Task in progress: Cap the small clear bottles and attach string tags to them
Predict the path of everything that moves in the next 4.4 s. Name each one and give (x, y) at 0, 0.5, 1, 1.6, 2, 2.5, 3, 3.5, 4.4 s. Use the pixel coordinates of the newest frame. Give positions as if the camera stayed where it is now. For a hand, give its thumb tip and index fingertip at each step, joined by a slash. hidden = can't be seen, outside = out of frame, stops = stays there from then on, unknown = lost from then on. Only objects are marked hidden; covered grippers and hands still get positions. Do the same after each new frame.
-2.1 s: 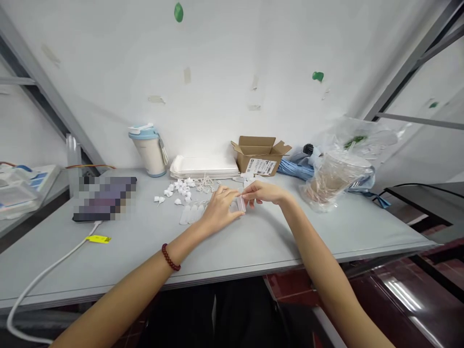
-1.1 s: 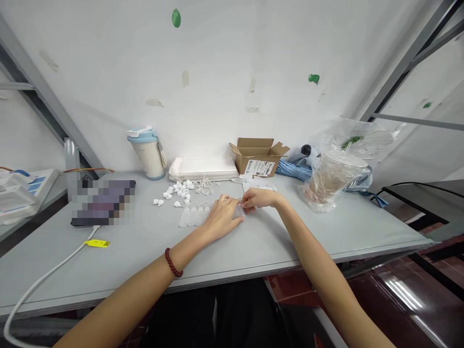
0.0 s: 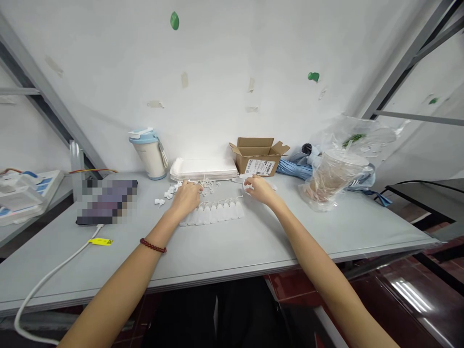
small clear bottle: hidden (246, 187) (237, 186) (224, 191) (224, 190) (223, 191) (225, 196) (238, 201) (246, 209)
left hand: (196, 192)/(203, 191) (200, 185)/(205, 185) (211, 184)/(211, 181) (221, 188)/(222, 185) (221, 188)/(223, 187) (223, 188)/(220, 189) (229, 198)/(230, 189) (242, 207)/(241, 195) (211, 197)/(206, 203)
right hand: (249, 190)/(245, 186) (258, 197)/(250, 190) (236, 191)/(234, 186) (225, 195)/(222, 189) (223, 193)/(220, 185) (222, 195)/(224, 188) (226, 191)/(228, 188) (236, 195)/(241, 195) (245, 206)/(248, 205)

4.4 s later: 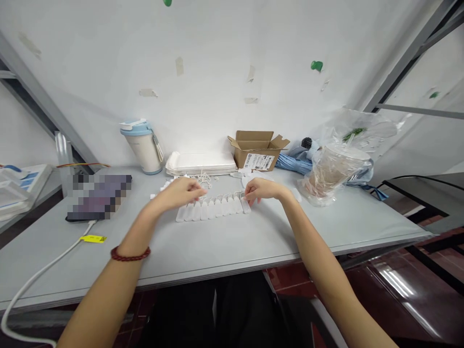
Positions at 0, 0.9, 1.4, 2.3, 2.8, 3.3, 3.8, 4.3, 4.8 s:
small clear bottle: (238, 205) (234, 205) (228, 205) stops
small clear bottle: (245, 204) (242, 204) (235, 204) stops
small clear bottle: (297, 194) (297, 194) (297, 194) (297, 194) (296, 194) (296, 194) (270, 163) (225, 175) (223, 181)
row of small clear bottles: (206, 210) (202, 210) (196, 210) (192, 209) (188, 209) stops
left hand: (210, 192)/(204, 198) (187, 210)/(177, 209) (180, 210)/(168, 210) (178, 202)/(164, 207) (193, 175)/(192, 181) (210, 186)/(215, 190) (199, 171)/(204, 171) (222, 176)/(223, 172) (223, 178)/(226, 175)
right hand: (245, 201)/(248, 200) (237, 204)/(240, 198) (232, 203)/(233, 197) (226, 202)/(230, 196) (260, 182)/(263, 184) (292, 190)/(293, 183) (265, 164)/(269, 157) (233, 172)/(238, 172) (223, 182)/(228, 184)

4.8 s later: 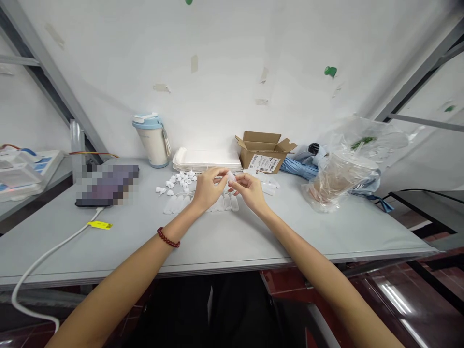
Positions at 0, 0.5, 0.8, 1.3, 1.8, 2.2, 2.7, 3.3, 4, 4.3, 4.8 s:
small clear bottle: (231, 179) (233, 182) (235, 178) (237, 180) (236, 185) (239, 190) (241, 200) stops
left hand: (228, 176)/(232, 173) (228, 179)/(237, 178) (226, 177)/(232, 173) (237, 188)/(240, 172) (238, 190)/(242, 178) (240, 194)/(243, 178) (242, 207)/(244, 188) (241, 209)/(243, 192) (241, 209)/(242, 194) (241, 210)/(242, 194) (244, 199)/(239, 187)
right hand: (228, 181)/(233, 182) (229, 180)/(231, 175) (233, 177)/(231, 174) (237, 174)/(233, 174) (233, 180)/(234, 180) (237, 182)/(236, 186) (239, 197)/(242, 202) (238, 201)/(241, 202) (240, 200)/(240, 201) (240, 198)/(241, 200) (241, 194)/(244, 198)

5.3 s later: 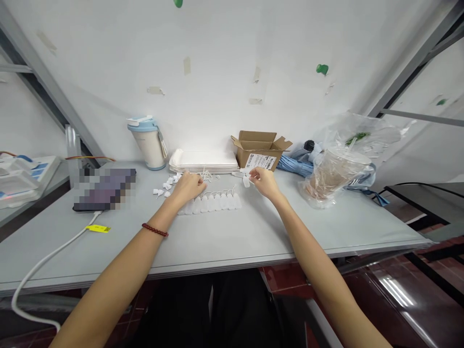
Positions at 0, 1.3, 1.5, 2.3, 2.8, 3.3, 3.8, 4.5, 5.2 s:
small clear bottle: (246, 181) (243, 175) (232, 174) (225, 179) (230, 179) (235, 180) (239, 187) (243, 199) (242, 201)
left hand: (204, 185)/(204, 189) (215, 179)/(216, 182) (218, 178)/(218, 181) (218, 178)/(225, 175) (223, 181)/(235, 173) (234, 188)/(239, 174) (242, 195)/(244, 181) (244, 206)/(246, 196) (245, 206)/(244, 197)
right hand: (252, 178)/(249, 176) (243, 178)/(240, 175) (233, 183)/(233, 181) (229, 186)/(226, 176) (230, 182)/(228, 171) (235, 180)/(235, 177) (239, 187)/(239, 190) (243, 194)/(249, 202) (242, 196)/(248, 203)

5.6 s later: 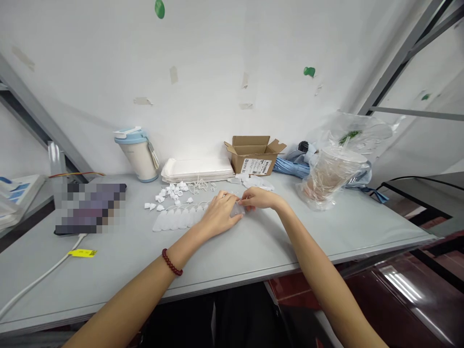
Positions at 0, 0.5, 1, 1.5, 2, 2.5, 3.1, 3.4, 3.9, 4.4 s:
small clear bottle: hidden hidden hidden (249, 183) (241, 188) (229, 185) (226, 189) (226, 190) (226, 193) (224, 189)
left hand: (242, 215)/(241, 205) (242, 216)/(242, 201) (197, 184)/(205, 185) (203, 194)/(214, 196) (206, 187)/(214, 187) (217, 185)/(217, 181) (223, 188)/(224, 185) (224, 189)/(227, 186) (224, 186)/(223, 189) (224, 187)/(218, 183)
right hand: (238, 204)/(245, 209) (241, 202)/(247, 209) (254, 183)/(251, 183) (254, 190)/(252, 186) (243, 191)/(244, 188) (231, 189)/(231, 191) (228, 194)/(226, 190) (230, 195)/(224, 182) (226, 197)/(222, 189) (225, 196)/(222, 185)

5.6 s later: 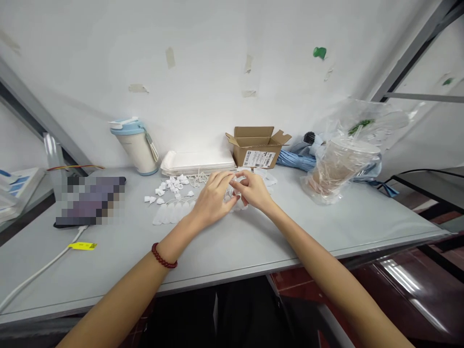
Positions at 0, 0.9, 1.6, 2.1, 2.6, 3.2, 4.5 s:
small clear bottle: (234, 189) (247, 198) (248, 202) (248, 200) (248, 200) (248, 200) hidden
small clear bottle: hidden hidden hidden (262, 188) (263, 188) (246, 172) (225, 189)
left hand: (237, 194)/(240, 177) (252, 207)/(250, 194) (250, 208)/(250, 198) (209, 176)/(214, 175) (209, 187)/(214, 190) (212, 169)/(214, 165) (225, 184)/(227, 182)
right hand: (231, 180)/(233, 181) (252, 196)/(251, 200) (254, 199)/(250, 199) (268, 181)/(262, 180) (267, 193)/(265, 188) (249, 174)/(247, 169) (223, 193)/(227, 192)

